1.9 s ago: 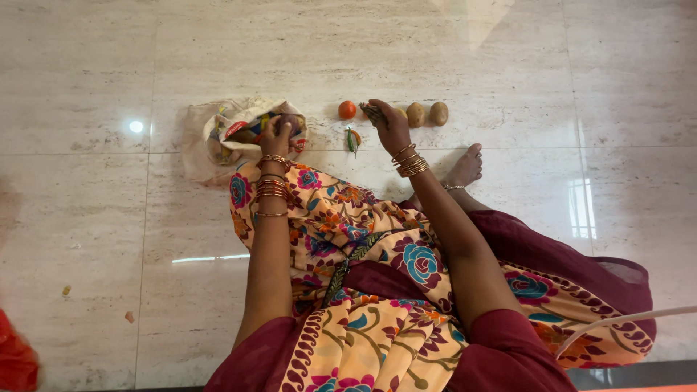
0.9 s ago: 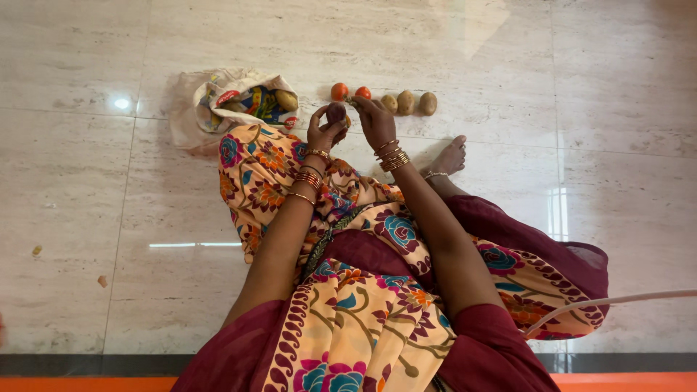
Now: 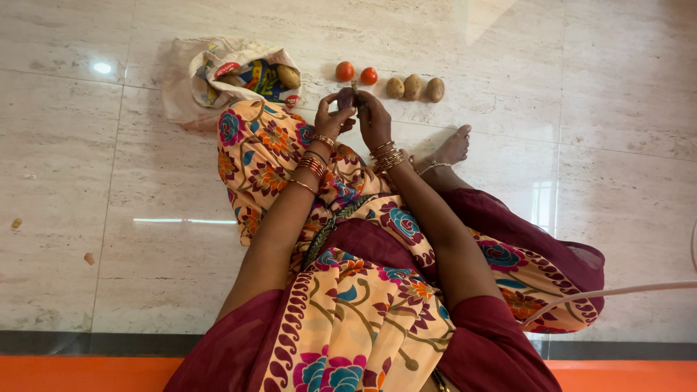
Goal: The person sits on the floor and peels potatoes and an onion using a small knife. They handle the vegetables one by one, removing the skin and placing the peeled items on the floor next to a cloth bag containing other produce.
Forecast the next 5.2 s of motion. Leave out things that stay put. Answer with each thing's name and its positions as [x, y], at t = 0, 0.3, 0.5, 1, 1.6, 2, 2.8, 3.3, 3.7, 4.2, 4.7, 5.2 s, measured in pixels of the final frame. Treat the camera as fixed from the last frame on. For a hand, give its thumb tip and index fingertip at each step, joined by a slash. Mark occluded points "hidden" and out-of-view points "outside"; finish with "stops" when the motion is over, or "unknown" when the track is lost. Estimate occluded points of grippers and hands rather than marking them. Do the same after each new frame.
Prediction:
small dark green scraping tool: [356, 95] [350, 98] [363, 95] [345, 107] [361, 98] [338, 113] [343, 109] [361, 99] [338, 107] [360, 100] [336, 111] [356, 100]
left hand: [353, 109]/[340, 96] [347, 108]/[336, 95] [356, 116]/[350, 100] [348, 115]/[337, 103] [357, 117]/[347, 108] [347, 118]/[337, 106] [329, 105]/[334, 110] [348, 109]/[349, 106] [330, 102]/[339, 106] [337, 107]/[347, 125] [321, 101]/[336, 110] [340, 103]/[347, 113]
right hand: [362, 107]/[360, 92] [362, 113]/[355, 96] [372, 103]/[366, 88] [358, 115]/[346, 102] [372, 108]/[365, 93] [357, 122]/[345, 110] [352, 125]/[342, 107] [371, 111]/[364, 94] [349, 125]/[339, 106] [366, 113]/[362, 98] [345, 130]/[336, 109] [364, 111]/[357, 93]

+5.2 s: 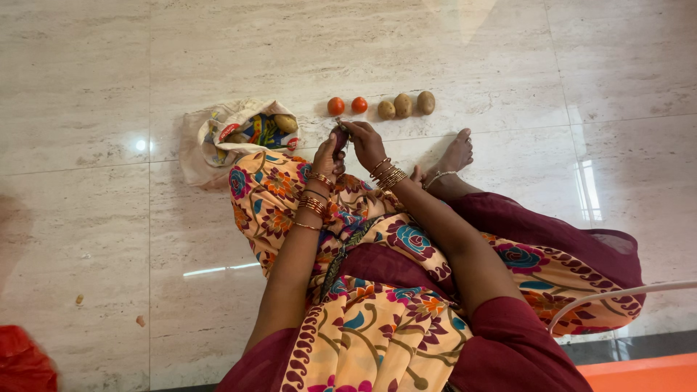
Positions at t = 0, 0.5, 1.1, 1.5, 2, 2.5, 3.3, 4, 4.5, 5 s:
purple onion: [339, 138] [327, 137] [334, 134] [332, 137] [335, 136] [333, 136] [323, 134] [329, 133] stops
small dark green scraping tool: [343, 127] [321, 145] [335, 126] [327, 138] [336, 128] [329, 136] [322, 143] [328, 128] [330, 130] [326, 137]
left hand: [330, 133]/[340, 140] [314, 138]/[329, 138] [321, 133]/[338, 140] [319, 134]/[335, 147] [327, 133]/[341, 145] [324, 136]/[337, 138] [312, 136]/[328, 135] stops
right hand: [353, 136]/[342, 121] [334, 163]/[321, 145] [349, 140]/[337, 123] [343, 150]/[329, 135] [349, 139]/[338, 124] [345, 152]/[331, 135] [337, 157]/[322, 142] [344, 143]/[331, 128] stops

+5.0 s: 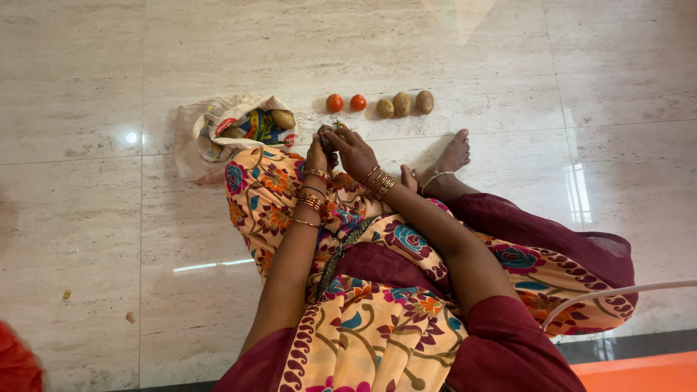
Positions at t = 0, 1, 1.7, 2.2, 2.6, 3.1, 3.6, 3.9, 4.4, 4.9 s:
purple onion: [327, 136] [355, 127] [359, 132] [342, 126] [353, 130] stops
small dark green scraping tool: [326, 136] [353, 116] [357, 116] [342, 140] [361, 120] [347, 136] [361, 126] [354, 127] [362, 126] [349, 140]
left hand: [314, 132]/[332, 138] [342, 121]/[358, 136] [346, 122]/[357, 141] [333, 121]/[344, 131] [345, 124]/[355, 138] [336, 129]/[350, 140] [342, 128]/[356, 145] [342, 125]/[355, 143] [343, 127]/[357, 144] [337, 125]/[349, 133]
right hand: [341, 146]/[328, 131] [366, 120]/[356, 109] [369, 125]/[360, 112] [355, 148]/[345, 132] [370, 134]/[365, 117] [362, 148]/[352, 130] [368, 137]/[363, 119] [365, 141]/[358, 122] [367, 139]/[365, 118] [359, 149]/[349, 132]

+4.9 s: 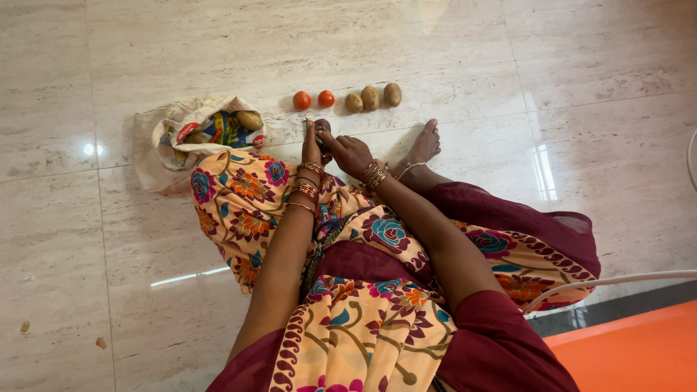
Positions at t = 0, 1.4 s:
small dark green scraping tool: [321, 138] [334, 123]
left hand: [307, 121]/[321, 129] [315, 122]/[333, 139]
right hand: [333, 147]/[321, 130] [342, 135]/[336, 114]

